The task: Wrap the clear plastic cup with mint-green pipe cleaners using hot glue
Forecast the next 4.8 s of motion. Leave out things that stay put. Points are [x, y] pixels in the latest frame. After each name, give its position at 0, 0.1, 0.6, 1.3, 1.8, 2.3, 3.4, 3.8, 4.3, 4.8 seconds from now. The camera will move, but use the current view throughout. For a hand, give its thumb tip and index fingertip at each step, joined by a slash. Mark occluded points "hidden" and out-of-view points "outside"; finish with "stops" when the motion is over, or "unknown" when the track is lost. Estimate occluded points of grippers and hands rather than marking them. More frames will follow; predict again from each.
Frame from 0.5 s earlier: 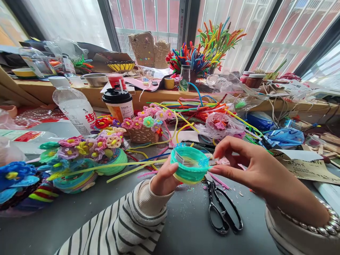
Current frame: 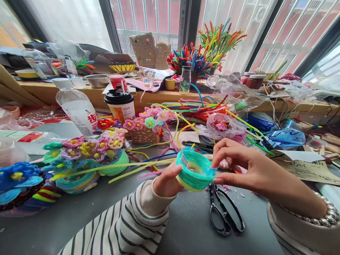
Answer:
plastic cup wrapped in mint-green pipe cleaners: [194, 170] [194, 170] [195, 166] [190, 164] [189, 164] [188, 162] stops
left hand: [182, 167]/[199, 158] [182, 166]/[200, 157] [181, 154]/[196, 155] [192, 172]/[192, 155] [192, 174]/[191, 155] [191, 176]/[189, 151] [194, 178]/[188, 150] [192, 179]/[186, 149] [192, 177]/[188, 150] [191, 174]/[192, 161]
right hand: [212, 180]/[213, 172] [212, 184]/[214, 177] [205, 174]/[209, 170] [197, 175]/[203, 173] [197, 180]/[202, 176] [204, 180]/[201, 176] [203, 180]/[204, 179] [202, 179]/[202, 178] stops

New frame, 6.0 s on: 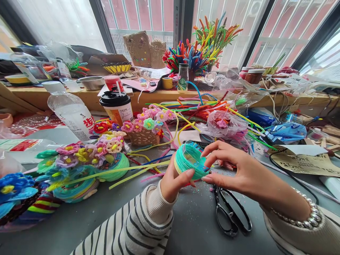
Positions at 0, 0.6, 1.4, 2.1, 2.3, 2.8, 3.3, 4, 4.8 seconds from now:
right hand: [205, 179]/[205, 173] [204, 174]/[202, 172] [205, 172]/[203, 171] [205, 168]/[203, 164] [206, 170]/[205, 167] [206, 170]/[206, 169] [207, 169]/[207, 168] [205, 170]/[206, 171] [206, 165]/[206, 164]

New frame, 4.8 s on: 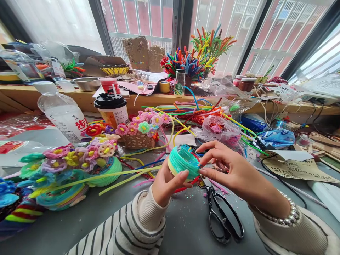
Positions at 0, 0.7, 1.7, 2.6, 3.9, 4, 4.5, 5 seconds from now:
plastic cup wrapped in mint-green pipe cleaners: [184, 163] [184, 163] [181, 163] [181, 162] [191, 158] [198, 147] [215, 143] [189, 166]
left hand: [190, 171]/[183, 155] [186, 166]/[183, 151] [185, 167]/[182, 155] [184, 168]/[180, 152] [188, 175]/[174, 150] [185, 172]/[171, 147] [188, 174]/[183, 163] [176, 159]/[190, 159]
right hand: [200, 170]/[200, 170] [199, 169]/[198, 166] [197, 170]/[196, 169] [197, 170]/[196, 171] [205, 152]/[207, 158] [212, 145]/[212, 149] [224, 139]/[223, 140] [204, 163]/[201, 165]

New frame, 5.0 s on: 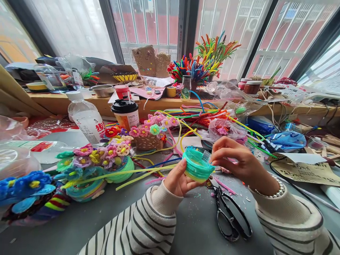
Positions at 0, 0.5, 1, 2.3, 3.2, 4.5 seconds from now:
plastic cup wrapped in mint-green pipe cleaners: [198, 165] [189, 161] [190, 158] [190, 161] [190, 161] [188, 163]
left hand: [186, 158]/[197, 159] [200, 175]/[181, 151] [192, 162]/[186, 151] [193, 164]/[186, 156] stops
right hand: [212, 161]/[209, 163] [201, 164]/[202, 166] [202, 161]/[203, 165] [200, 164]/[200, 169] [201, 168]/[199, 170] [199, 171]/[197, 172]

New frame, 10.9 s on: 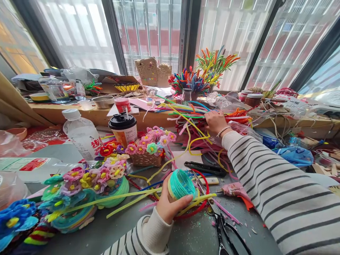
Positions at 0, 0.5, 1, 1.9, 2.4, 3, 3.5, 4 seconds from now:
bundle of multicolored pipe cleaners: hidden hidden [203, 111] [201, 138] [200, 136] [200, 137] [198, 138] [198, 138]

